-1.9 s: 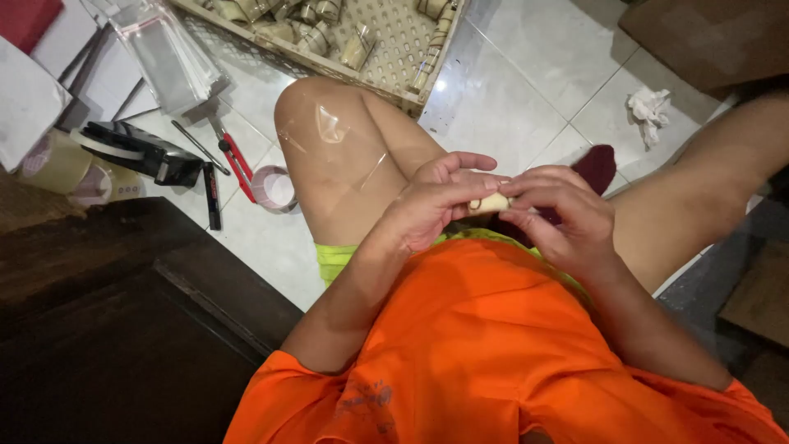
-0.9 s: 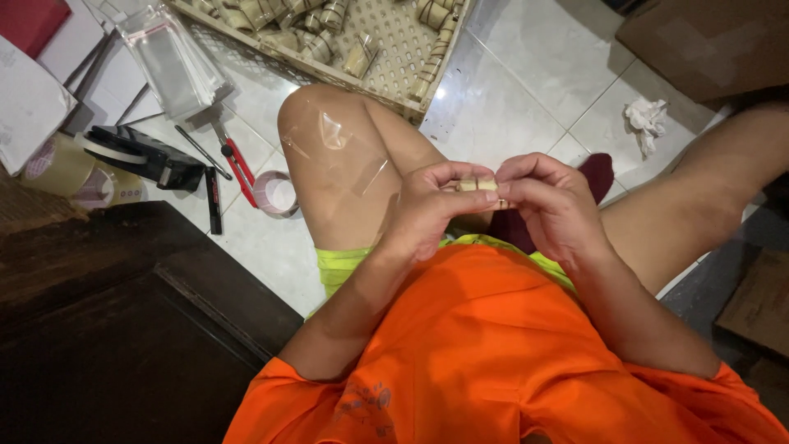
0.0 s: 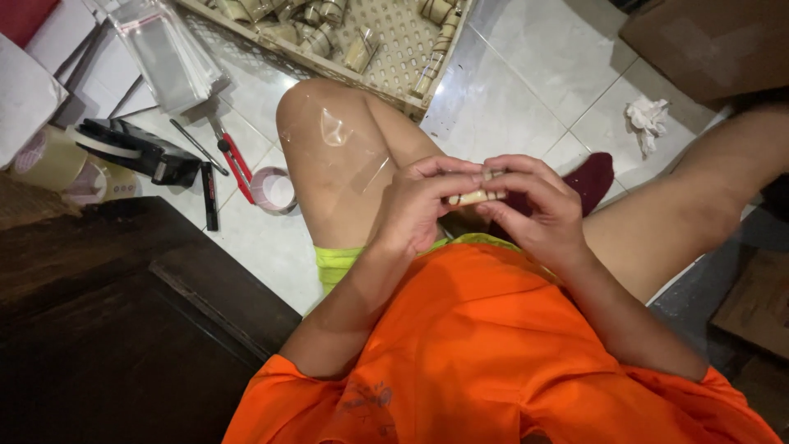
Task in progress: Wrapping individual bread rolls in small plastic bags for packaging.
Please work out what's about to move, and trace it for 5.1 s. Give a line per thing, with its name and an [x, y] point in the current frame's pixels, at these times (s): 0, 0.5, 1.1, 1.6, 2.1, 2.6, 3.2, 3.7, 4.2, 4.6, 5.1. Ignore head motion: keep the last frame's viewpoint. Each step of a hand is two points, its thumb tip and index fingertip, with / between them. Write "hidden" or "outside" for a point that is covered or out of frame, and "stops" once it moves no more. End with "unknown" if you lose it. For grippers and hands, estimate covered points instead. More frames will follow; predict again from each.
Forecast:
striped bread roll in clear wrap: [475, 196] [491, 185] [482, 188] [486, 188] [493, 182] [455, 163] [298, 1] hidden hidden hidden hidden
clear plastic wrapper: [343, 147] [343, 147] [343, 147] [343, 147] [343, 147] [343, 147] [318, 161] [299, 137] [336, 135] [334, 126] [347, 128]
left hand: [485, 180]/[478, 162] [480, 172]/[480, 164] [467, 181]/[474, 160] [474, 180]/[479, 161] [476, 175]/[483, 162] [452, 169]/[449, 157] [298, 149]/[275, 166] [288, 139]/[279, 145] [325, 110]/[340, 99] [320, 108]/[332, 97] [332, 105]/[345, 93]
right hand: [473, 204]/[484, 184] [491, 194]/[503, 173] [479, 204]/[498, 168] [493, 206]/[527, 179] [488, 194]/[500, 165] [458, 170]/[460, 144] outside [407, 28]/[401, 9] outside outside outside

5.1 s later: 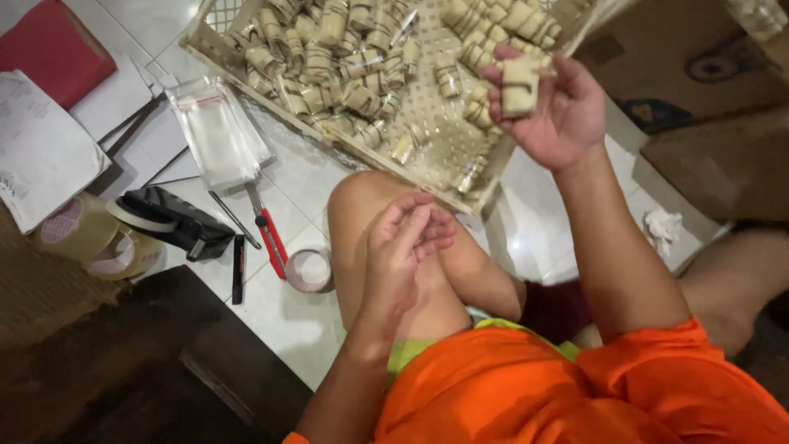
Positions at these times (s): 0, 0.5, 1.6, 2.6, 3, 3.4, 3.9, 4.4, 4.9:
striped bread roll: [519, 86] [569, 261] [590, 303] [572, 309] [569, 307] [567, 310] [569, 304] [497, 275] hidden
clear plastic wrapper: [425, 228] [504, 272] [591, 320] [578, 311] [573, 307] [570, 310] [574, 302] [499, 276] hidden
left hand: [421, 212]/[430, 199] [492, 245]/[508, 234] [582, 298]/[580, 279] [583, 321]/[573, 292] [565, 303]/[556, 281] [568, 299]/[559, 283] [577, 328]/[565, 291] [484, 265]/[488, 311] [214, 164]/[186, 160]
right hand: [560, 58]/[503, 49] [567, 283]/[561, 221] [621, 324]/[671, 273] [583, 313]/[584, 283] [599, 298]/[601, 276] [567, 320]/[583, 296] [582, 314]/[603, 249] [519, 288]/[509, 271] [474, 247]/[461, 206]

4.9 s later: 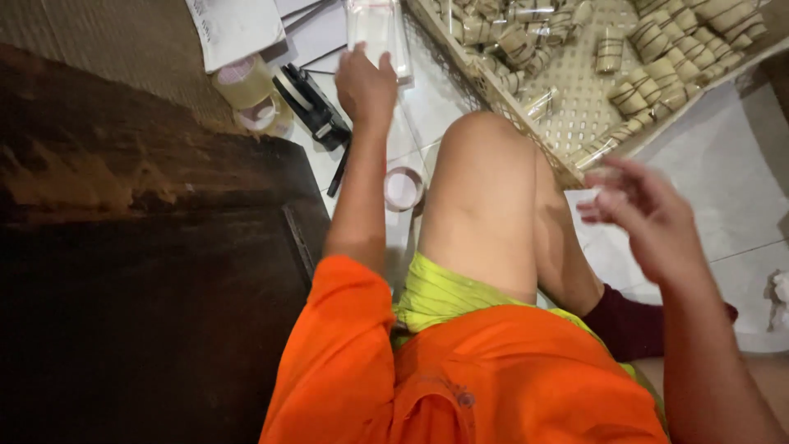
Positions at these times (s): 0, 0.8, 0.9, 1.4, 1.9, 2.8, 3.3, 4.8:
small clear plastic bags with red strip: hidden [383, 6] [384, 3] outside [674, 231] [719, 336] [728, 325] [716, 322]
left hand: [385, 56]/[364, 46] [378, 38]/[366, 30] [381, 41]/[368, 31] [375, 31]/[373, 18] [706, 258]/[673, 226] [769, 333]/[778, 314] [742, 325]/[742, 315] [730, 331]/[725, 303]
right hand: [606, 202]/[608, 160] [654, 287]/[661, 261] [654, 289]/[663, 263] [657, 290]/[667, 260] [657, 278]/[695, 246] [734, 336]/[756, 330] [752, 339]/[771, 335] [727, 347]/[749, 333]

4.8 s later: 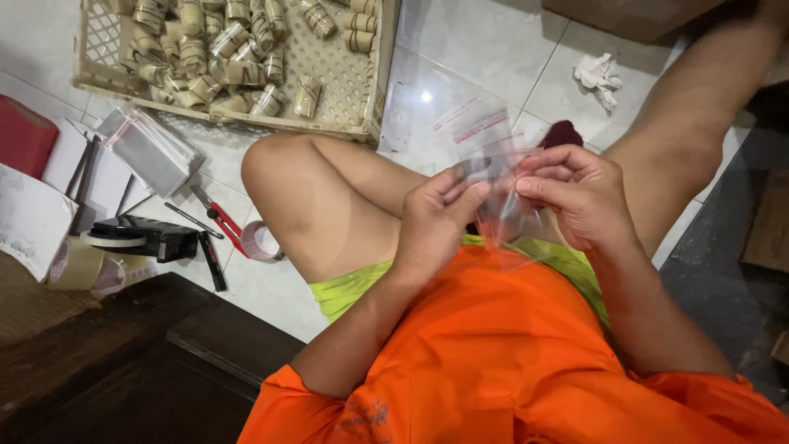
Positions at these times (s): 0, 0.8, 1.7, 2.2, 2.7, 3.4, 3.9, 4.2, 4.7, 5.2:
small clear plastic bags with red strip: [491, 176] [509, 167] [548, 175] [552, 165] [523, 177] [516, 187] [513, 183] [511, 184] [517, 182] [520, 184]
left hand: [486, 183]/[480, 159] [504, 199]/[510, 177] [532, 216]/[543, 195] [552, 192]/[485, 130] [550, 189]/[543, 182] [502, 180]/[513, 171] [525, 175]/[527, 170] [527, 169]/[527, 151] [526, 187]/[511, 178] [531, 207]/[534, 195]
right hand: [520, 186]/[530, 160] [510, 174]/[503, 171] [592, 163]/[591, 155] [554, 164]/[571, 163] [546, 162]/[561, 149] [565, 194]/[563, 186] [544, 187]/[549, 176] [547, 198]/[549, 176] [551, 195]/[556, 176] [550, 175]/[547, 177]

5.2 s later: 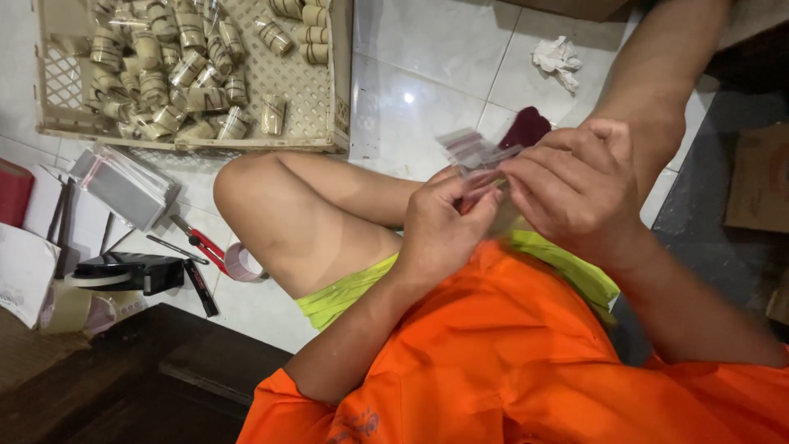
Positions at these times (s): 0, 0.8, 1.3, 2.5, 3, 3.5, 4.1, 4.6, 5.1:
small clear plastic bags with red strip: [483, 179] [494, 182] [511, 195] [531, 137] [501, 142] [473, 151] [331, 162] [62, 341] [378, 178]
clear plastic sheet: hidden hidden hidden hidden hidden hidden [404, 196] [286, 247] [315, 212]
left hand: [498, 199]/[500, 187] [496, 205]/[503, 175] [503, 214]/[506, 186] [533, 162]/[529, 126] [505, 158]/[496, 117] [492, 163]/[471, 147] [316, 168]/[313, 153] [34, 338]/[38, 319] [356, 182]/[360, 172]
right hand: [510, 167]/[507, 169] [516, 168]/[512, 154] [582, 154]/[582, 146] outside unknown

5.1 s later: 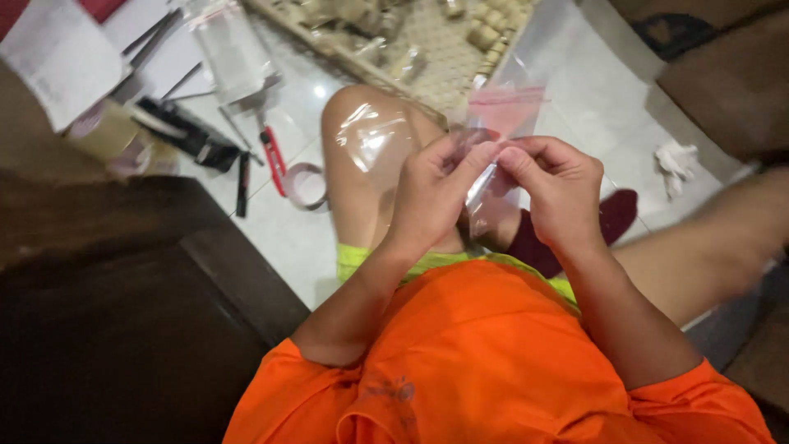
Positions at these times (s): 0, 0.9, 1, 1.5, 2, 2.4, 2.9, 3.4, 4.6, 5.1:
small clear plastic bags with red strip: [497, 154] [584, 202] [589, 206] [597, 219] [605, 239] [627, 230] [620, 242] [640, 248] [647, 263] [671, 238]
left hand: [491, 145]/[492, 139] [561, 200]/[568, 179] [569, 210]/[577, 188] [587, 220]/[594, 203] [593, 237]/[604, 223] [616, 239]/[620, 223] [607, 242]/[610, 227] [620, 262]/[644, 228] [632, 280]/[656, 258] [650, 267]/[664, 213]
right hand: [501, 150]/[505, 145] [587, 186]/[605, 168] [591, 191]/[598, 176] [712, 189]/[703, 184] [707, 200]/[705, 186] [641, 223]/[653, 210] outside [671, 237]/[686, 221] [699, 245]/[701, 242] unknown

